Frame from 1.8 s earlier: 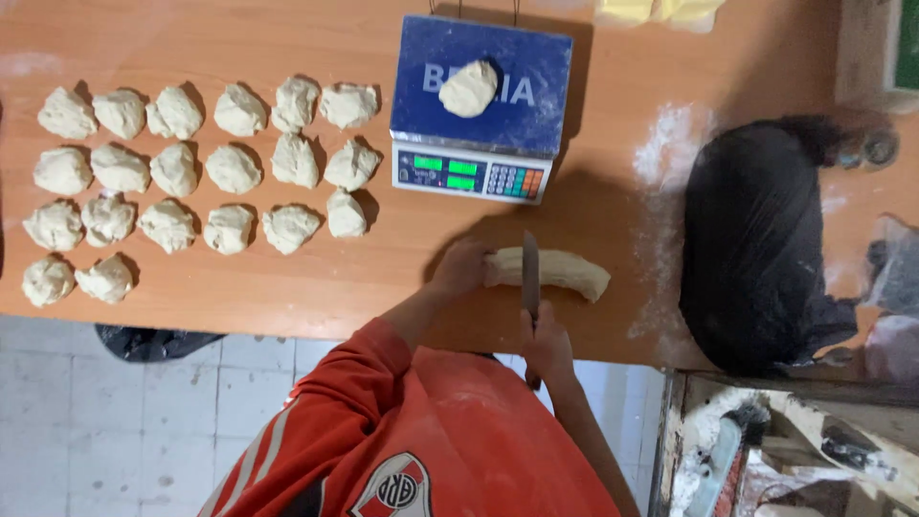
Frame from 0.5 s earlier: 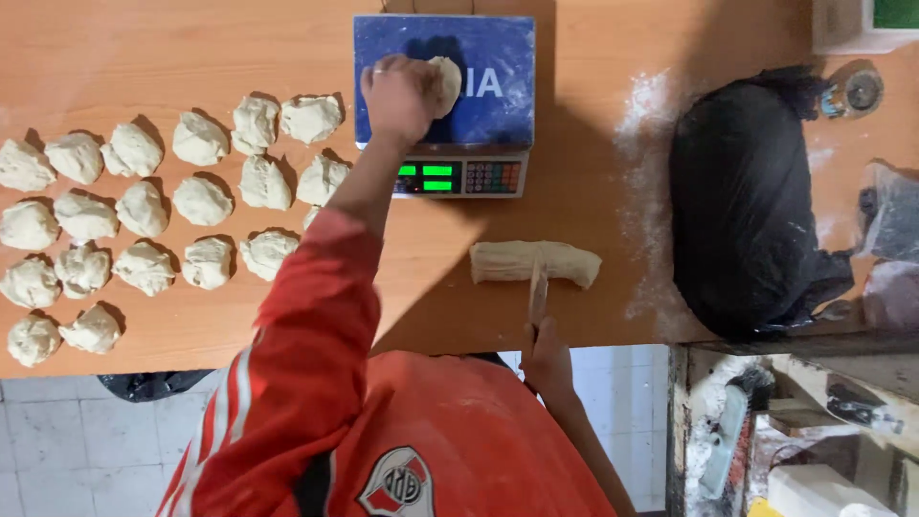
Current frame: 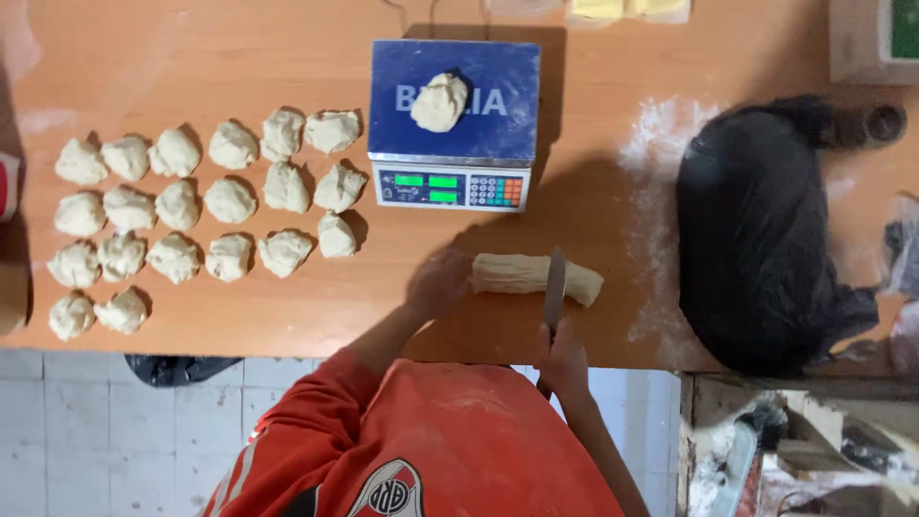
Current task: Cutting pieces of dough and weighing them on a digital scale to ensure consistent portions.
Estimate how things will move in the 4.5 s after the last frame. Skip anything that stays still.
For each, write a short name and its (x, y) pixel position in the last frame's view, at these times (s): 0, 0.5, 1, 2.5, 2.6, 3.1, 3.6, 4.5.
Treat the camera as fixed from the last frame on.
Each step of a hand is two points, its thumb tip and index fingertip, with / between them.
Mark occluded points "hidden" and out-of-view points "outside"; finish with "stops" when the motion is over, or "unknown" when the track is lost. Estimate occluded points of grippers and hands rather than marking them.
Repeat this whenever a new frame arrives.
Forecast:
kitchen knife: (553, 309) (545, 302) (519, 285) (561, 283) (569, 290) (555, 307) (524, 301) (567, 334)
dough log: (536, 276) (536, 276) (536, 276) (536, 276) (536, 276) (582, 276) (583, 284) (583, 284)
dough portion: (439, 102) (439, 102) (439, 102) (189, 301) (196, 295) stops
dough portion: hidden hidden hidden hidden hidden hidden (515, 271) (456, 105)
left hand: (468, 275)/(468, 259) (486, 305)/(466, 268) (464, 246)/(447, 234) (284, 259)/(265, 249) (343, 253)/(329, 233) (531, 288)/(540, 264) (480, 262)/(495, 263) (496, 311)/(499, 291)
right hand: (540, 326)/(550, 333) (537, 319)/(547, 326) (513, 301)/(519, 298) (551, 301)/(562, 297) (560, 307)/(572, 308) (552, 335)/(565, 322) (511, 326)/(519, 323) (560, 350)/(570, 358)

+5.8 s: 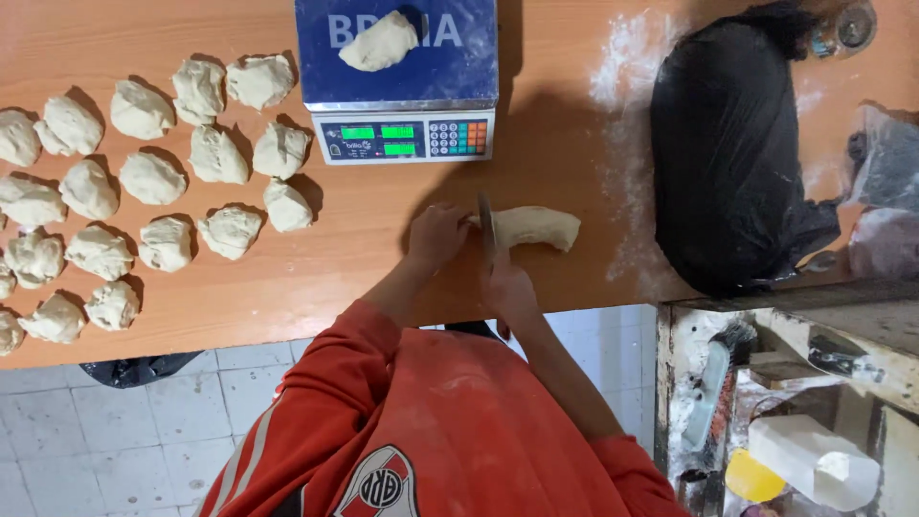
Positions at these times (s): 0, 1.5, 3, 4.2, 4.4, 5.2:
kitchen knife: (491, 251) (540, 270) (496, 232) (539, 228) (540, 247) (567, 280)
dough log: (531, 227) (514, 250) (514, 250) (566, 220) (570, 227) (570, 227)
dough portion: (379, 42) (379, 42) (248, 230) (170, 306) stops
dough portion: hidden hidden hidden hidden (515, 224) (426, 48)
left hand: (467, 222)/(469, 215) (466, 234)/(478, 214) (242, 222)/(238, 213) (536, 236)/(527, 201) (529, 241)/(523, 199) (452, 68)/(438, 26)
right hand: (488, 266)/(500, 257) (528, 289)/(536, 296) (487, 255)/(496, 249) (544, 262)/(552, 240) (544, 275)/(552, 261) (560, 294)/(564, 299)

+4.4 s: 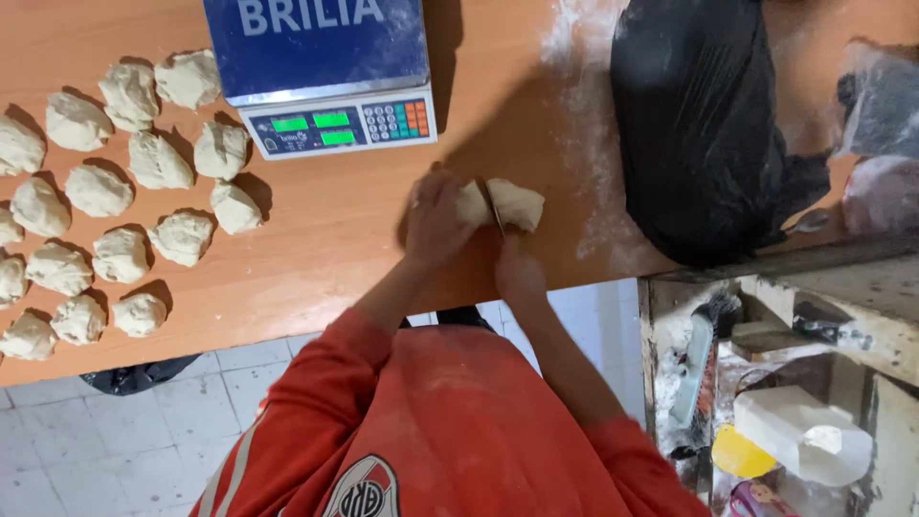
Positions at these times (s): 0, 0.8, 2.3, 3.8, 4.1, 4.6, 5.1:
kitchen knife: (498, 225) (507, 261) (531, 258) (526, 260) (531, 256) (522, 262) (454, 208)
dough log: (515, 205) (515, 205) (505, 213) (497, 220) stops
dough portion: (471, 204) (333, 28) (308, 23) stops
left hand: (471, 223)/(457, 179) (323, 48)/(306, 3) (489, 200)/(505, 185) (388, 106)/(384, 73) (474, 214)/(487, 176) (467, 208)/(475, 194) (366, 123)/(357, 93)
right hand: (504, 254)/(511, 239) (499, 276)/(507, 280) (521, 277)/(527, 281) (514, 276)/(523, 284) (519, 277)/(527, 284) (512, 283)/(517, 289) (443, 228)/(451, 223)

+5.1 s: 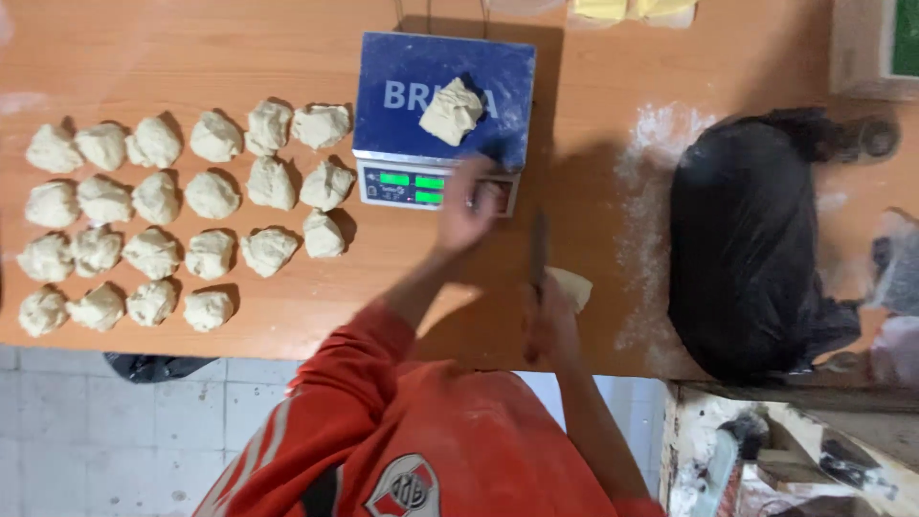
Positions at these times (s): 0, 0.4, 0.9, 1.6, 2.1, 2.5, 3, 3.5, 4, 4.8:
kitchen knife: (537, 273) (458, 184) (515, 319) (572, 323) (587, 341) (485, 298) (501, 304) (497, 329) (509, 313) (486, 327)
dough log: (570, 289) (570, 289) (570, 289) (559, 291) (532, 299) (447, 261) (439, 224) (365, 263) (458, 120) (458, 120)
dough portion: (451, 111) (428, 127) (351, 328) (280, 317) stops
left hand: (489, 188)/(488, 164) (378, 112)/(430, 98) (359, 298)/(367, 282) (518, 288)/(510, 272) (492, 271)/(506, 272) (427, 232)/(457, 241) (412, 188)/(447, 199) (338, 239)/(371, 238) (435, 114)/(394, 75) (469, 278)/(468, 264)
right hand: (524, 288)/(529, 285) (456, 202)/(464, 202) (506, 338)/(516, 331) (558, 335)/(570, 331) (576, 352)/(581, 358) (486, 329)/(497, 329) (501, 322)/(507, 321) (496, 346)/(509, 344) (507, 337)/(515, 336) (485, 340)/(484, 345)

